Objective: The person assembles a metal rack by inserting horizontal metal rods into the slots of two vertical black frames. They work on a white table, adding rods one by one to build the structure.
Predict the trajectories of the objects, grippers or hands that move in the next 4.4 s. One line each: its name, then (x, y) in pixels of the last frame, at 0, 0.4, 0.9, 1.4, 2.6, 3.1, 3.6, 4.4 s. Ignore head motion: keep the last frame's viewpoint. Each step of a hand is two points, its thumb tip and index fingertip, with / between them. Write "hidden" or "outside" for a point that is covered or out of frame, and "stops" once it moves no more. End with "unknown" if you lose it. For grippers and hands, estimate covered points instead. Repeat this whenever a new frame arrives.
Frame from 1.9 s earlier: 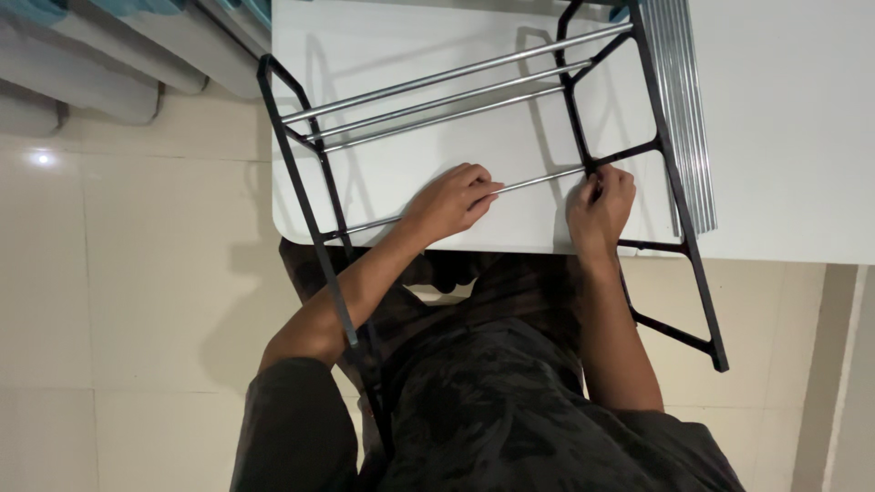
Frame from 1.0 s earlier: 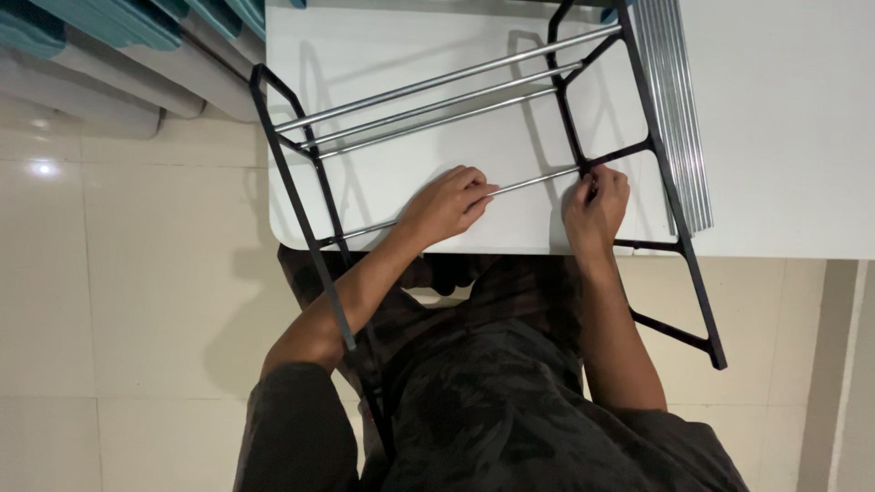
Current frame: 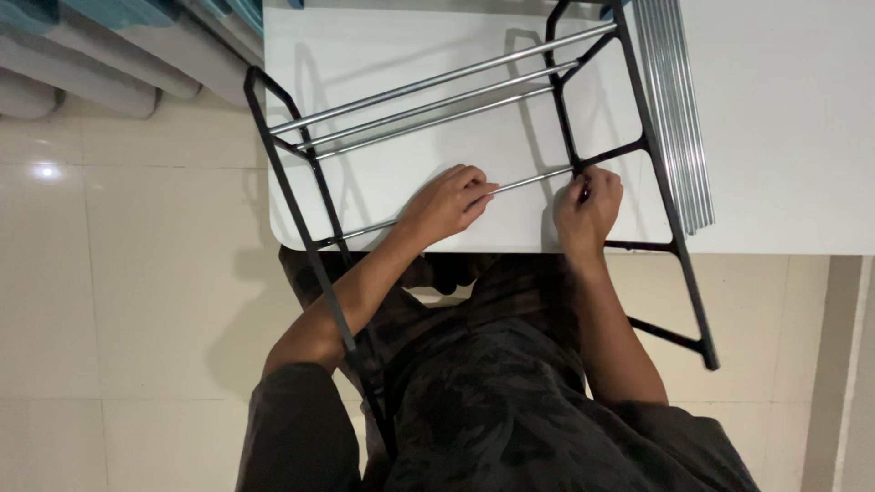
black metal rack with chrome rods: (468, 174) (464, 176) (455, 180) (455, 180) (447, 181) (457, 175) stops
chrome rod: (458, 202) (455, 203) (436, 196) stops
chrome rod: hidden hidden hidden hidden (783, 91) (501, 238) (441, 237) (443, 236)
left hand: (489, 200)/(495, 192) (488, 202)/(495, 191) (398, 259)/(419, 245) (291, 307)/(305, 289) (283, 235)/(254, 198) (276, 218)/(273, 190) (296, 223)/(294, 206) (294, 223)/(295, 207)
right hand: (578, 180)/(580, 172) (572, 183)/(589, 158) (763, 393)/(727, 373) (724, 161)/(731, 151) (774, 200)/(775, 196) (590, 304)/(583, 273) (502, 243)/(491, 233) (501, 243)/(488, 232)

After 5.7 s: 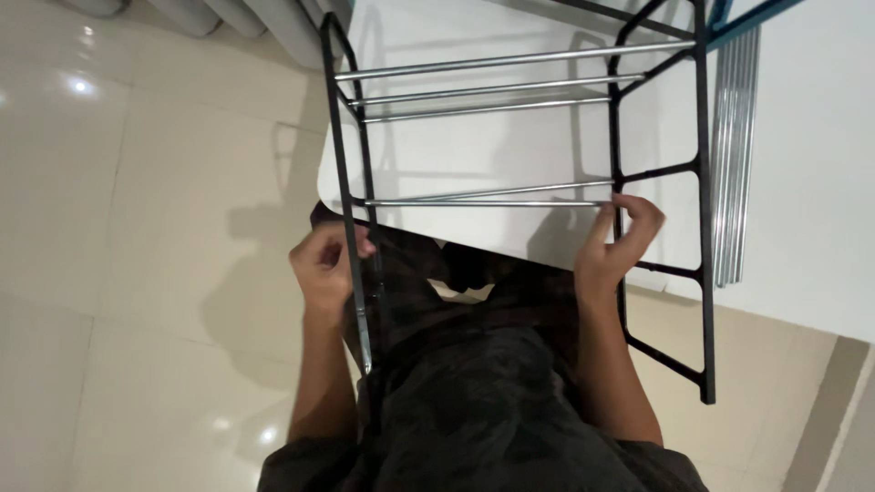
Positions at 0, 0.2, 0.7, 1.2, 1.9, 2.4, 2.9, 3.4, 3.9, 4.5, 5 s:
black metal rack with chrome rods: (509, 178) (509, 178) (533, 179) (544, 182) (544, 179) (534, 180) (523, 188) (523, 188) (523, 188) (512, 195) (523, 193)
chrome rod: (492, 204) (511, 194) (530, 200) (536, 202) (536, 200) (531, 201) (537, 205) (527, 208) stops
chrome rod: hidden hidden hidden hidden hidden hidden hidden hidden hidden (750, 180) (813, 199)
left hand: (359, 225)/(360, 220) (418, 250)/(431, 238) (531, 224)/(551, 205) (523, 210)/(552, 197) (524, 208)/(550, 197) (527, 208)/(552, 196) (529, 216)/(550, 191) (438, 257)/(462, 247) (331, 258)/(343, 254) (363, 217)/(339, 172) (382, 199)/(360, 151)
right hand: (607, 207)/(615, 196) (643, 210)/(667, 202) (659, 191)/(668, 176) (679, 190)/(674, 178) (676, 189)/(672, 178) (660, 197)/(663, 181) (634, 225)/(681, 195) (802, 351)/(773, 325) (761, 234)/(775, 225) (744, 235)/(747, 235) (835, 313)/(832, 304)

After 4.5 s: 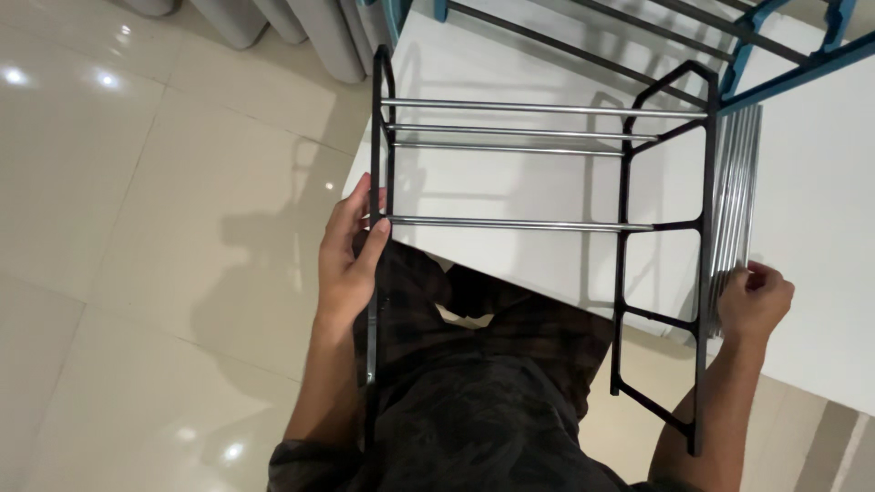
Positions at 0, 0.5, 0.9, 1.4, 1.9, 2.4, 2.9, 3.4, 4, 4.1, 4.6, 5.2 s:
black metal rack with chrome rods: (526, 212) (537, 211) (558, 222) (557, 220) (557, 220) (557, 218) (541, 219) stops
chrome rod: (751, 219) (806, 238) (599, 277) (570, 262) (581, 242) (577, 216) (566, 215) (573, 216) stops
left hand: (385, 221)/(366, 176) (405, 205)/(389, 159) (413, 208)/(411, 170) (413, 212)/(406, 169) (409, 210)/(406, 169) (407, 208)/(402, 170) (392, 208)/(383, 171) (401, 210)/(381, 172) stops
right hand: (743, 271)/(746, 271) (831, 349)/(828, 340) (667, 303)/(656, 293) (629, 279)/(622, 264) (649, 250)/(628, 247) (639, 224)/(612, 214) (627, 227)/(635, 211) (721, 235)/(740, 217) (730, 234)/(743, 217) stops

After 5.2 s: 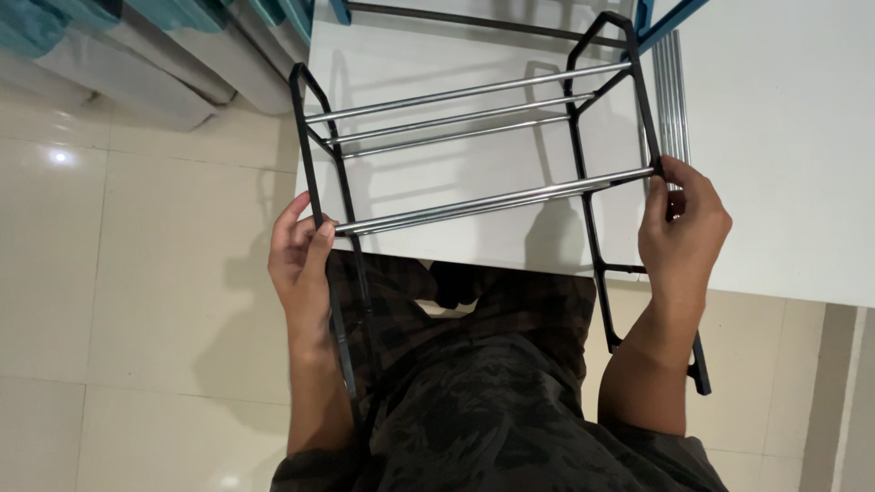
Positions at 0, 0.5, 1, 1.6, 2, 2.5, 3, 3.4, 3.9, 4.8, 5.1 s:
black metal rack with chrome rods: (485, 202) (484, 202) (484, 202) (484, 202) (483, 205) (473, 210) (480, 207) (480, 203) (476, 195) (456, 193) (457, 194)
chrome rod: (495, 200) (494, 199) (494, 199) (492, 200) (484, 182) stops
chrome rod: hidden hidden hidden hidden hidden hidden (679, 159) (678, 164) (767, 155) (510, 290) (502, 289)
left hand: (329, 226)/(307, 195) (329, 228)/(306, 197) (329, 228)/(307, 197) (332, 227)/(307, 198) (334, 224)/(309, 194) (318, 224)/(297, 191) (322, 209)/(303, 173) (325, 202)/(307, 166) (336, 189)/(317, 154) (325, 266)/(315, 237) (325, 266)/(316, 237)
right hand: (659, 178)/(667, 160) (658, 177)/(665, 160) (656, 178)/(664, 158) (653, 176)/(657, 159) (625, 223)/(664, 188) (753, 223)/(763, 204) (686, 192)/(690, 184) (680, 199)/(683, 192) (793, 262)/(797, 254) (547, 301)/(535, 282) (538, 301)/(528, 281)

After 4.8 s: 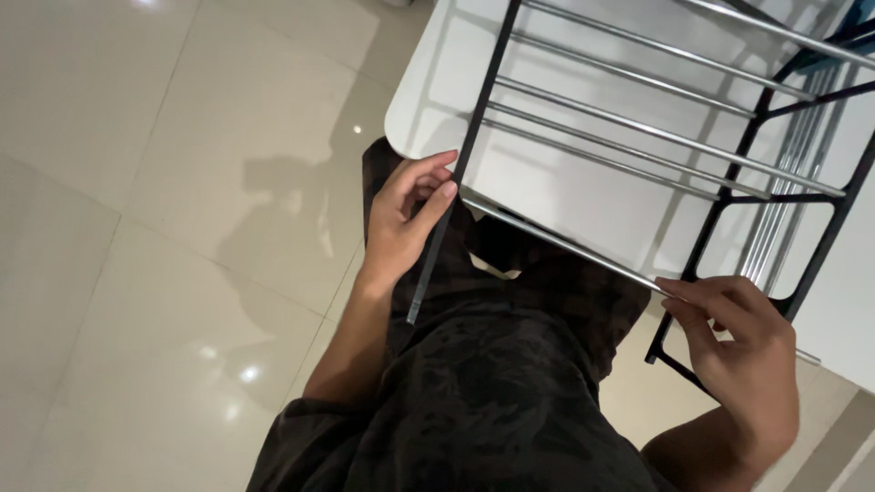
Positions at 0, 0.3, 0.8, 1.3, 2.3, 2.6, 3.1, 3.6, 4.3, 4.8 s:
black metal rack with chrome rods: (629, 157) (627, 159) (627, 160) (630, 158) (613, 150) (645, 158) (641, 166) (646, 169) stops
chrome rod: (632, 276) (624, 273) (621, 268) (622, 257) (594, 245) (583, 250) (577, 255) (568, 253) (562, 252) (560, 250)
left hand: (454, 189)/(454, 155) (452, 189)/(452, 156) (456, 189)/(455, 158) (453, 186)/(454, 163) (434, 176)/(433, 150) (481, 160)/(482, 123) (759, 292)/(779, 273) (753, 320)/(785, 311) (750, 318)/(767, 312) (754, 320)/(768, 316)
right hand: (670, 300)/(668, 277) (661, 297)/(661, 274) (657, 290)/(654, 269) (671, 272)/(655, 253) (790, 311)/(817, 300) (810, 325)/(822, 303) (769, 328)/(792, 306) stops

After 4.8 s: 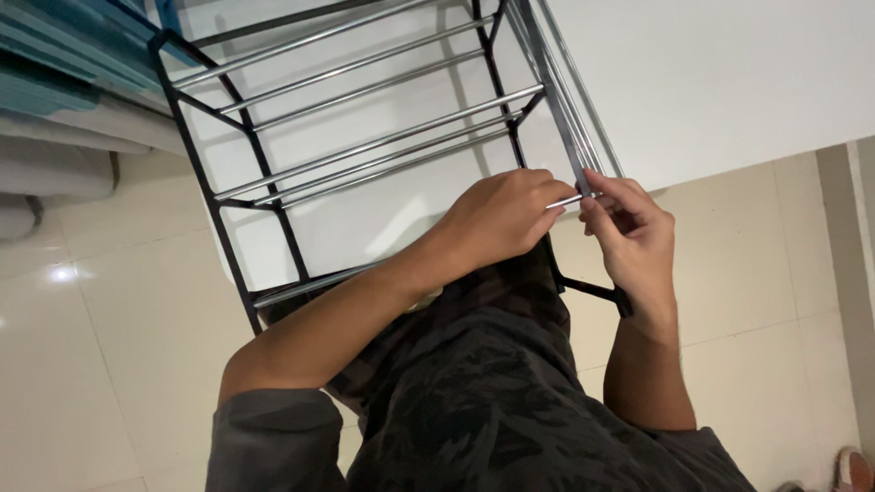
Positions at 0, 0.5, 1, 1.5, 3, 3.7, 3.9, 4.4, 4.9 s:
black metal rack with chrome rods: (392, 154) (392, 153) (389, 149) (389, 149) (384, 142) (383, 140) (385, 138) (391, 136) (395, 135)
chrome rod: (422, 247) (419, 248) (418, 244) (427, 230) stops
chrome rod: hidden hidden hidden (597, 88) (449, 299) (391, 252) (400, 234) (414, 243) (415, 240)
left hand: (559, 213)/(570, 200) (565, 210)/(569, 205) (542, 212)/(554, 183) (361, 214)/(366, 195) (257, 279)/(265, 274) (251, 277)/(261, 269) (258, 276)/(264, 266) (274, 274)/(276, 264) (279, 277)/(277, 263)
right hand: (583, 202)/(587, 173) (588, 201)/(584, 174) (611, 140)/(605, 128) (610, 110)/(613, 97) (483, 310)/(473, 305) (414, 263)/(408, 249) (428, 241)/(422, 231) stops

